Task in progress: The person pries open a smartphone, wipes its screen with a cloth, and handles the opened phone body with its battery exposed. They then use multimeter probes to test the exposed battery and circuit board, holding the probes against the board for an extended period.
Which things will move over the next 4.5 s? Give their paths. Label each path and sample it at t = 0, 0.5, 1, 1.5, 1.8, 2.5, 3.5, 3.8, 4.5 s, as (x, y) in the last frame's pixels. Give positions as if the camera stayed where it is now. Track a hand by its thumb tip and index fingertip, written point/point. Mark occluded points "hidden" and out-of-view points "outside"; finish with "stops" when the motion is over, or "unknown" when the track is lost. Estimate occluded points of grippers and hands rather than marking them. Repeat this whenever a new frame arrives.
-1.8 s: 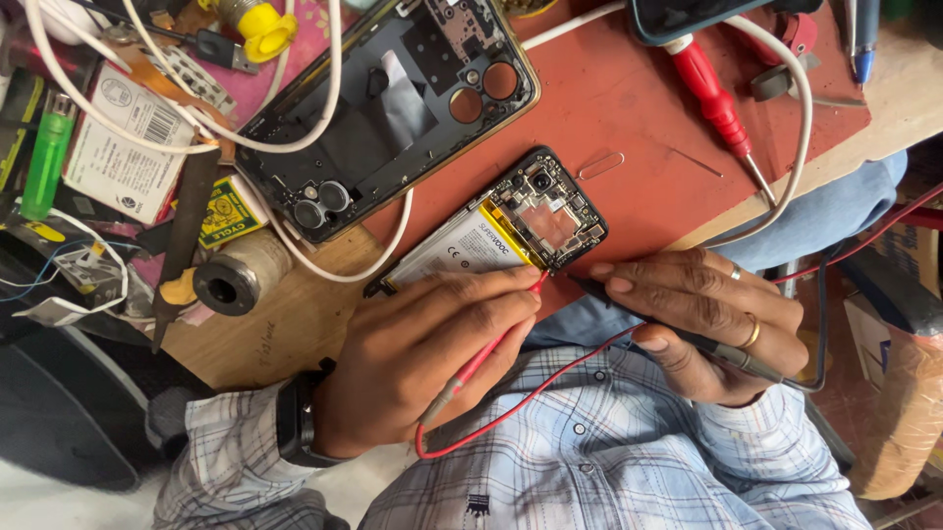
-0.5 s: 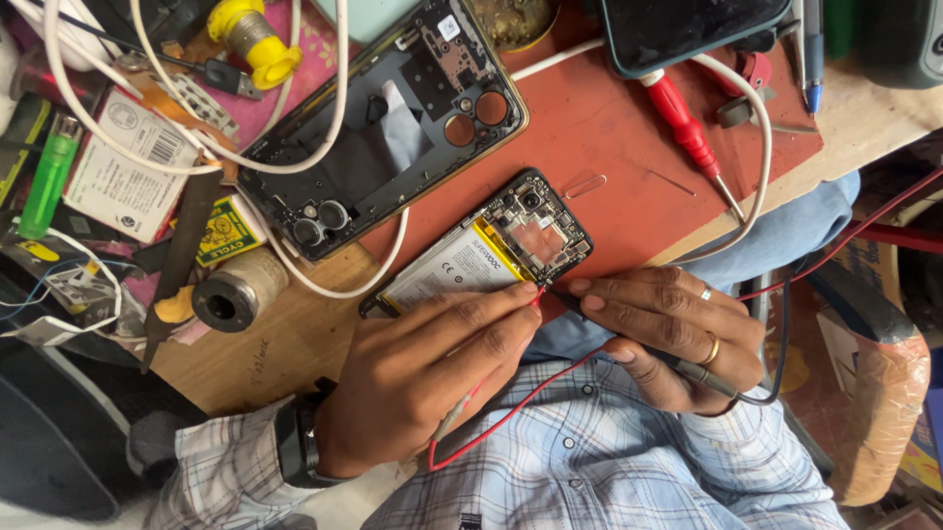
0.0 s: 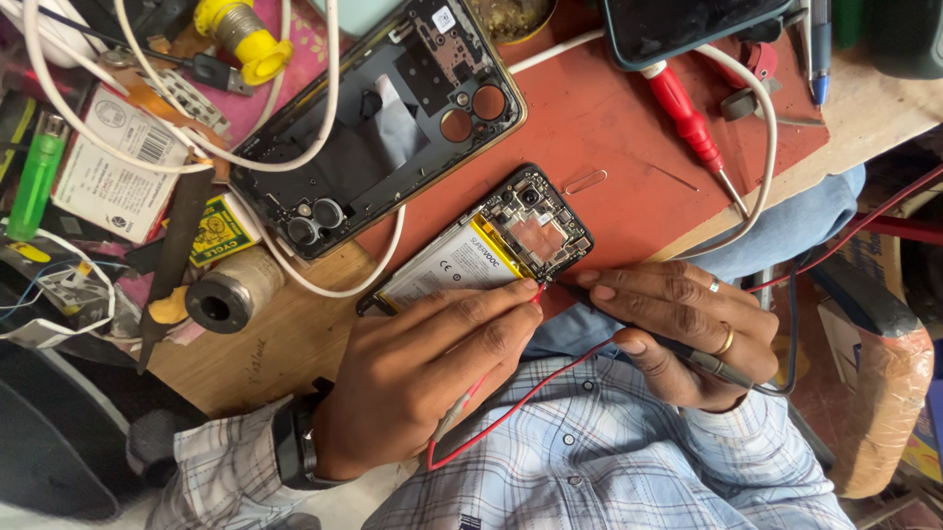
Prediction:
red multimeter probe: (474, 386) (475, 387) (476, 386) (482, 366) (476, 361) (476, 359) (473, 361) (479, 361) (474, 380)
black multimeter probe: (656, 336) (660, 334) (660, 330) (655, 323) (649, 315) (645, 317) (647, 323) (666, 331) (664, 330)
right hand: (619, 325)/(616, 287) (617, 325)/(616, 286) (617, 325)/(616, 286) (607, 315)/(599, 289) (603, 315)/(593, 289) (603, 315)/(590, 286) (604, 316)/(592, 291) (611, 315)/(603, 294) (615, 318)/(615, 287)

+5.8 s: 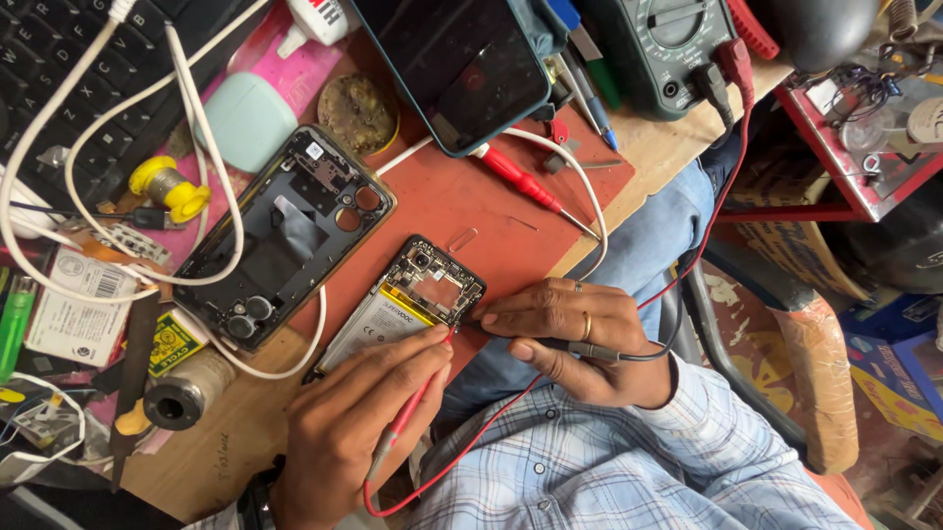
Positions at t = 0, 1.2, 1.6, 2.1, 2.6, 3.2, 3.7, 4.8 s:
black multimeter probe: (553, 343) (566, 337) (556, 340) (609, 348) (778, 106) (856, 97) (752, 93) (559, 346)
right hand: (518, 344)/(500, 327) (527, 333)/(518, 315) (518, 339)/(506, 322) (597, 353)/(570, 327) (738, 102)/(727, 92) (766, 76)/(784, 39) (700, 112)/(677, 83) (524, 347)/(536, 326)

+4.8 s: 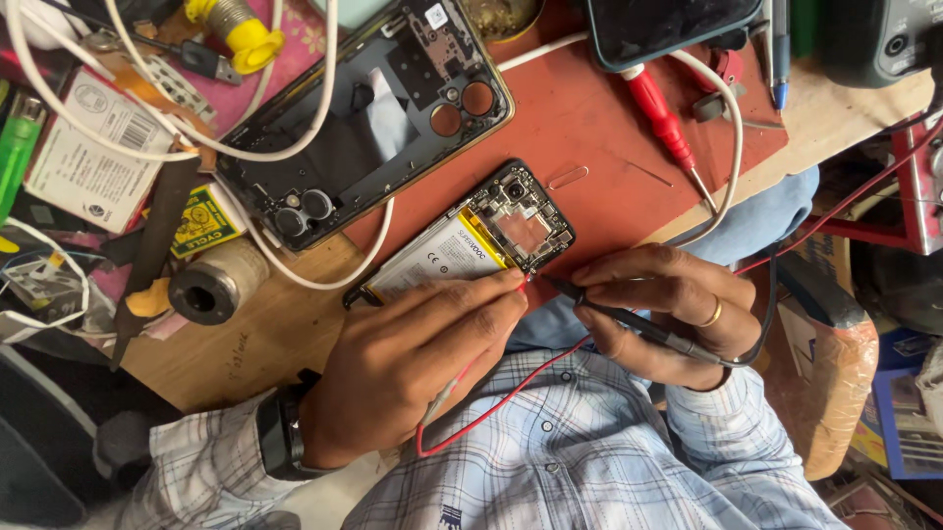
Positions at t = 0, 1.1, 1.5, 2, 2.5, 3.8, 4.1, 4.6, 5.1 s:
right hand: (582, 309)/(608, 291) (580, 309)/(586, 289) (587, 310)/(593, 282) (588, 311)/(597, 279) (585, 314)/(592, 292) (592, 308)/(620, 260) (590, 311)/(611, 269) (588, 312)/(589, 285) (584, 309)/(582, 284)

